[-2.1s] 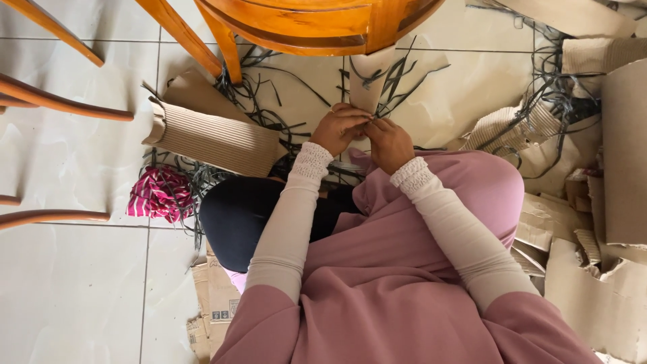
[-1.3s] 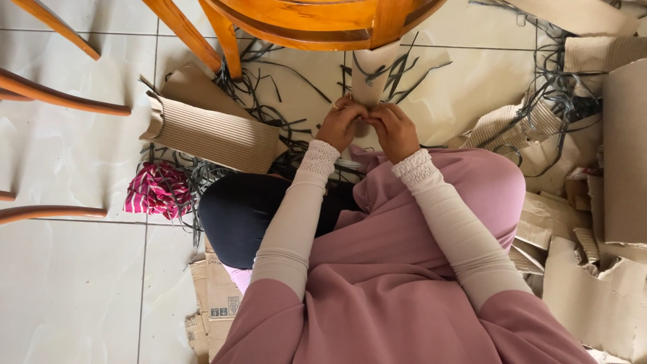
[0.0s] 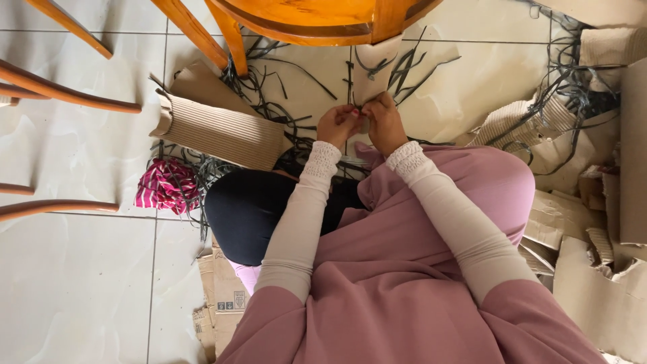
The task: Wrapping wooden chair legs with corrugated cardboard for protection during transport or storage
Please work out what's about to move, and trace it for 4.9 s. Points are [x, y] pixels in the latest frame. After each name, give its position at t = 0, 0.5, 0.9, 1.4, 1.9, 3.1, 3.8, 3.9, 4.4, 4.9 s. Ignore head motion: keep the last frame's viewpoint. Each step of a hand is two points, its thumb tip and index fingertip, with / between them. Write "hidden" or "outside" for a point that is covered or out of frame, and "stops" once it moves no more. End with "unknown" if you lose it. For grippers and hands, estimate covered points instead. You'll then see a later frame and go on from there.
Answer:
left hand: [363, 113]/[357, 109] [360, 110]/[356, 110] [351, 114]/[353, 118] [346, 101]/[346, 106] [345, 100]/[348, 103] [365, 106]/[369, 105] [362, 110]/[358, 101] stops
right hand: [365, 107]/[366, 111] [365, 110]/[362, 109] [364, 114]/[360, 111] [371, 111]/[371, 111] [378, 101]/[377, 103] [376, 105]/[374, 106] [371, 106]/[364, 110] [375, 102]/[370, 103] stops

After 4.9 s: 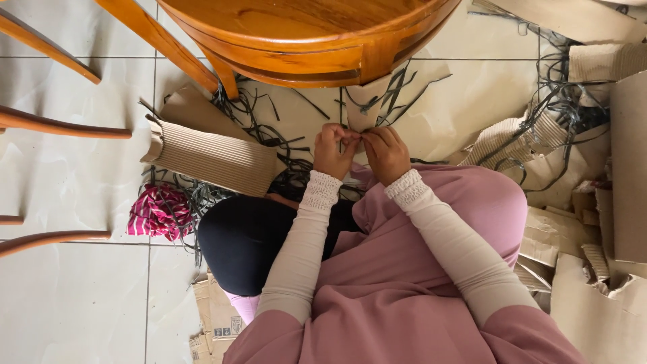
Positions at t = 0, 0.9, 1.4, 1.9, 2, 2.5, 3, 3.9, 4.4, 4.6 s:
black plastic tie string: hidden hidden hidden hidden hidden hidden hidden [383, 130] [417, 103] [408, 132]
left hand: [355, 140]/[345, 137] [357, 142]/[347, 128] [357, 142]/[349, 136] [359, 143]/[347, 140] [360, 142]/[349, 141] [359, 143]/[358, 149] [354, 136]/[350, 146] [376, 162]/[368, 156] [376, 161]/[375, 152] [382, 148]/[387, 140]
right hand: [367, 135]/[363, 133] [362, 143]/[362, 140] [360, 140]/[361, 137] [361, 143]/[362, 136] [361, 142]/[362, 135] [364, 140]/[359, 134] [370, 133]/[375, 128] [382, 142]/[389, 142] [412, 111]/[410, 113] [403, 142]/[401, 138]

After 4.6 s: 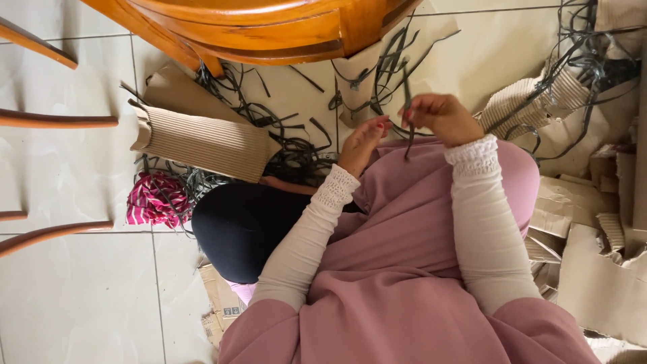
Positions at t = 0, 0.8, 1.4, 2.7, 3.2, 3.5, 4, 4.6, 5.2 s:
black plastic tie string: [408, 106] [409, 100] [382, 79] [362, 123] [365, 135] [356, 129] [348, 124] stops
left hand: [381, 125]/[386, 115] [343, 127]/[355, 129] [331, 113]/[326, 79] [357, 136]/[356, 137] [363, 137]/[372, 134] [356, 131]/[354, 147] [345, 127]/[343, 121] [348, 123]/[341, 115] [349, 119]/[335, 112]
right hand: [404, 119]/[401, 114] [455, 82]/[452, 79] [400, 70]/[393, 67] [367, 144]/[370, 149] [368, 153]/[368, 153] [361, 137]/[358, 135] [359, 131]/[355, 134] [359, 130]/[353, 128] [355, 129]/[351, 129]

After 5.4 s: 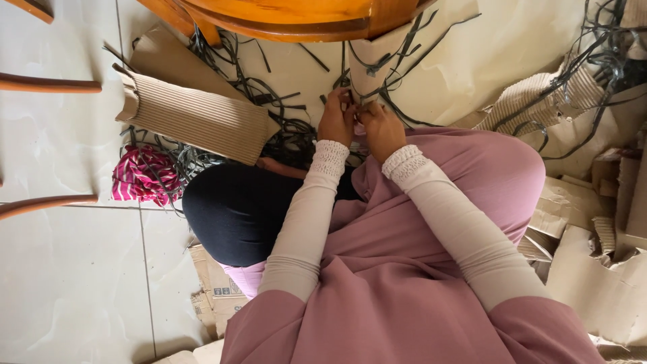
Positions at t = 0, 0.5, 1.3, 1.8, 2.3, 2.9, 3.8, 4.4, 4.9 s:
black plastic tie string: [356, 105] [361, 116] [365, 107] [369, 105] [369, 117] [370, 113] stops
left hand: [350, 104]/[343, 89] [352, 118]/[350, 115] [339, 103]/[348, 107] [362, 110]/[358, 108] [369, 110]/[362, 107] [376, 110]/[367, 107] [370, 112]/[366, 109] stops
right hand: [366, 117]/[362, 118] [369, 117]/[366, 115] [385, 95]/[385, 97] [384, 96]/[384, 97] [373, 124]/[372, 120] [362, 126]/[368, 120] [373, 113]/[375, 108] [371, 112]/[371, 107] [371, 113]/[370, 108]

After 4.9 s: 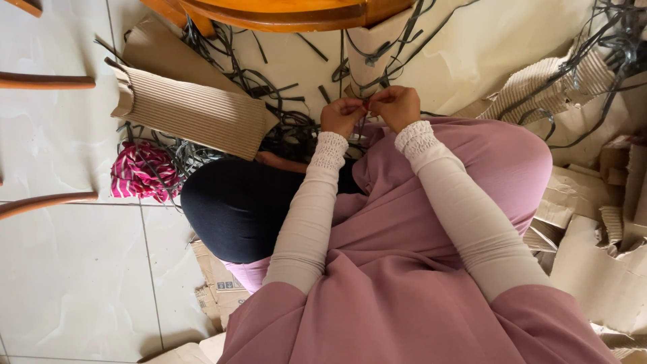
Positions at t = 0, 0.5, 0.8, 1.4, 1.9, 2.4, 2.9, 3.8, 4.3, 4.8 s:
black plastic tie string: [365, 105] [367, 108] [367, 105] [366, 102] [369, 102] [371, 97] stops
bunch of black plastic strips: [409, 33] [409, 33] [409, 33] [409, 33] [409, 33] [409, 33] [409, 33] [437, 54] [428, 87] [293, 141]
left hand: [365, 106]/[363, 101] [362, 105]/[359, 100] [370, 101]/[361, 100] [366, 105]/[366, 107] [364, 106]/[369, 107] [350, 97]/[353, 99] [371, 132]/[369, 125] [376, 146]/[373, 139] [371, 143]/[370, 136] [268, 153]/[257, 121]
right hand: [370, 105]/[369, 101] [370, 100]/[369, 97] [370, 100]/[366, 95] [362, 106]/[368, 95] [376, 95]/[377, 97] [385, 86]/[384, 86] [389, 93]/[385, 82] [408, 90]/[449, 39] [395, 120]/[406, 104] [302, 152]/[302, 143]

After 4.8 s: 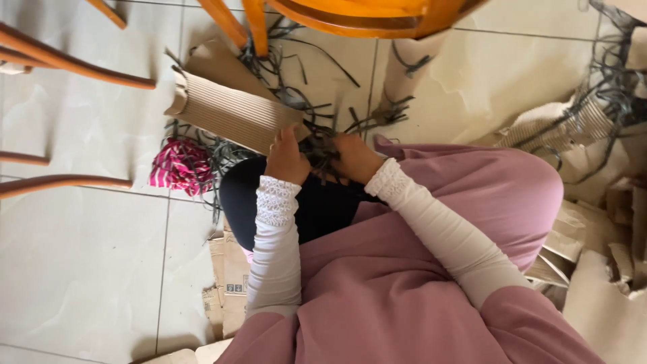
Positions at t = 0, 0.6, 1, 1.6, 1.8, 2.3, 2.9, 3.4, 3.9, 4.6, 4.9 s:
round wooden chair: [369, 17] [378, 1] outside outside outside outside outside outside [477, 27] [454, 28] [454, 28]
left hand: [301, 154]/[295, 126] [322, 157]/[327, 153] [325, 76]/[296, 51] [297, 20]/outside [299, 10]/outside [340, 11]/outside [400, 38]/[376, 15] [429, 49]/[416, 20] [365, 129]/[366, 113] [367, 179]/[353, 189] [361, 188]/[345, 199]
right hand: [330, 158]/[331, 151] [382, 108]/[427, 82] [390, 95]/[413, 67] [429, 89]/[454, 73] [448, 90]/[467, 77] [493, 69]/[506, 58] [477, 76]/[554, 78] [378, 98]/[414, 62] [384, 88]/[389, 84] [361, 124]/[373, 129] [295, 117]/[305, 113]

